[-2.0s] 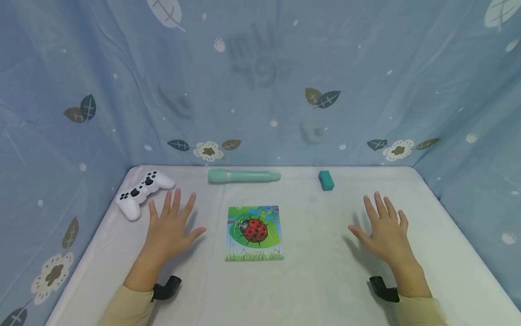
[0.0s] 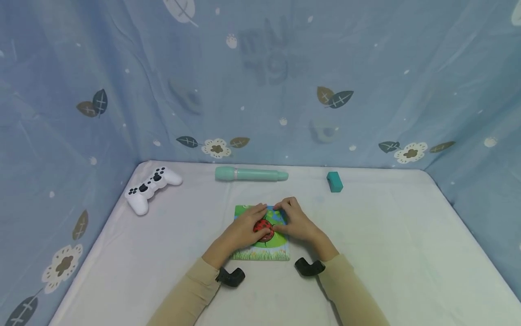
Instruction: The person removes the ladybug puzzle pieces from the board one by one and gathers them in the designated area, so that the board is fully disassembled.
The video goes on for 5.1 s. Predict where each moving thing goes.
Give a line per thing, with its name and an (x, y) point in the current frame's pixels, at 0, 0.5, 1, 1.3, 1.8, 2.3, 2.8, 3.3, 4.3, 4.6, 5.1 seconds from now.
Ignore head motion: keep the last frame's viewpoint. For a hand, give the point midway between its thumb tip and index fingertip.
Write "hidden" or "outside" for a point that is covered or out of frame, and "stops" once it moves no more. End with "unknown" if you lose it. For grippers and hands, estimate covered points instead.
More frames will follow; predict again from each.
blue and green corner puzzle piece: (276, 214) (276, 214) (276, 214) (276, 213) (276, 213) (276, 212) (278, 213) (290, 207) (367, 216) stops
right hand: (273, 220) (272, 220) (272, 218) (272, 218) (271, 218) (272, 216) (277, 216) (291, 208) (369, 217) (370, 217) (367, 210)

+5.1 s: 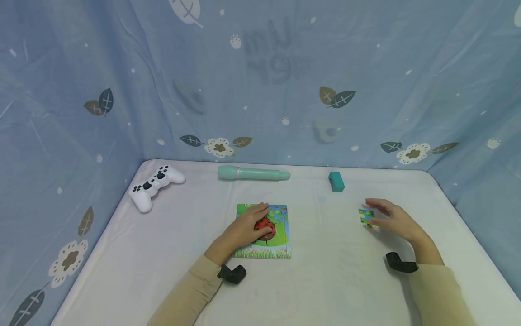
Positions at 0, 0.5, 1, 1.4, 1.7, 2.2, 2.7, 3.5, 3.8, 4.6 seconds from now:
blue, green and red edge puzzle piece: hidden (264, 212) (264, 212) (262, 213) (262, 213) (262, 213) (262, 212) (301, 207) (326, 210) (337, 212)
left hand: (272, 220) (264, 222) (256, 223) stops
right hand: (368, 210) (316, 207) (270, 214) (267, 216) (266, 216) (265, 215) (267, 214) (305, 209) (333, 212) (345, 214)

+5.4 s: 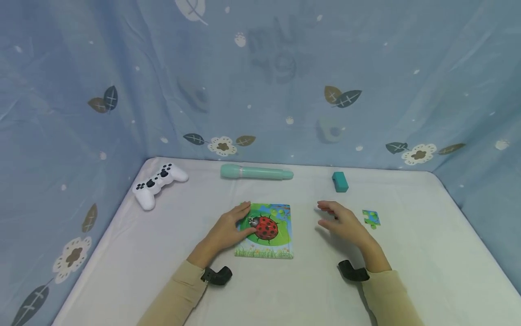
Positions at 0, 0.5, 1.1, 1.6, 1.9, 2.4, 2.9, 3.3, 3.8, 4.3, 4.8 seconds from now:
green corner puzzle piece with ladybug eyes: hidden (249, 209) (250, 210) (249, 212) (248, 212) (250, 212) (251, 212) (250, 212) (250, 212) (279, 201) (312, 206)
right hand: (320, 213) (276, 213) (253, 219) (252, 218) (254, 216) (254, 214) (254, 214) (254, 214) (254, 212) (283, 202) (318, 206)

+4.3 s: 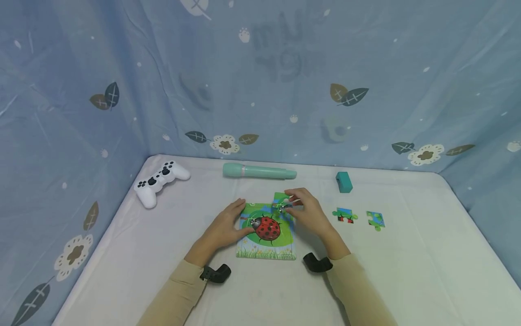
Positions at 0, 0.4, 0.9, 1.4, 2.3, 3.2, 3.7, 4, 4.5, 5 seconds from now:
green corner puzzle piece with ladybug eyes: (282, 201) (315, 206) stops
right hand: (286, 202) (321, 207) (324, 209) (324, 208) (292, 224) (288, 231) stops

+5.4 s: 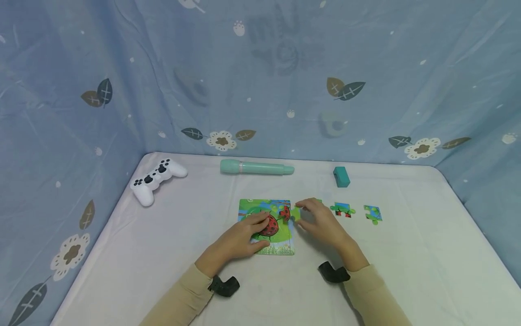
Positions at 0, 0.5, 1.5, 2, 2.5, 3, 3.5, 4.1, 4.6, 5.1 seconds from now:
light green edge puzzle piece with red tab: (291, 214) (324, 215) (380, 234) stops
right hand: (298, 214) (331, 217) (389, 235) (386, 237) (388, 235) (362, 229) (295, 227) (270, 226) stops

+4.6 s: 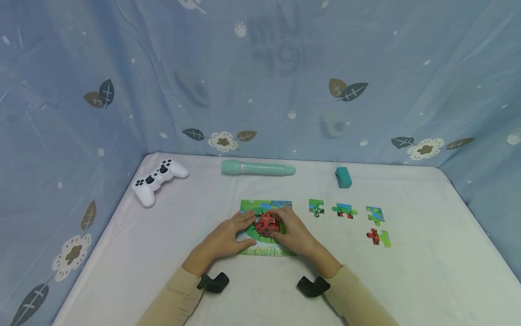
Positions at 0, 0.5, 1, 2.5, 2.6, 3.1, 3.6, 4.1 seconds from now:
red black-spotted puzzle piece: (266, 225) (267, 224) (269, 224) (348, 232) stops
right hand: (270, 224) (271, 223) (274, 220) (352, 233) (352, 234) (353, 235) (345, 230) (304, 229)

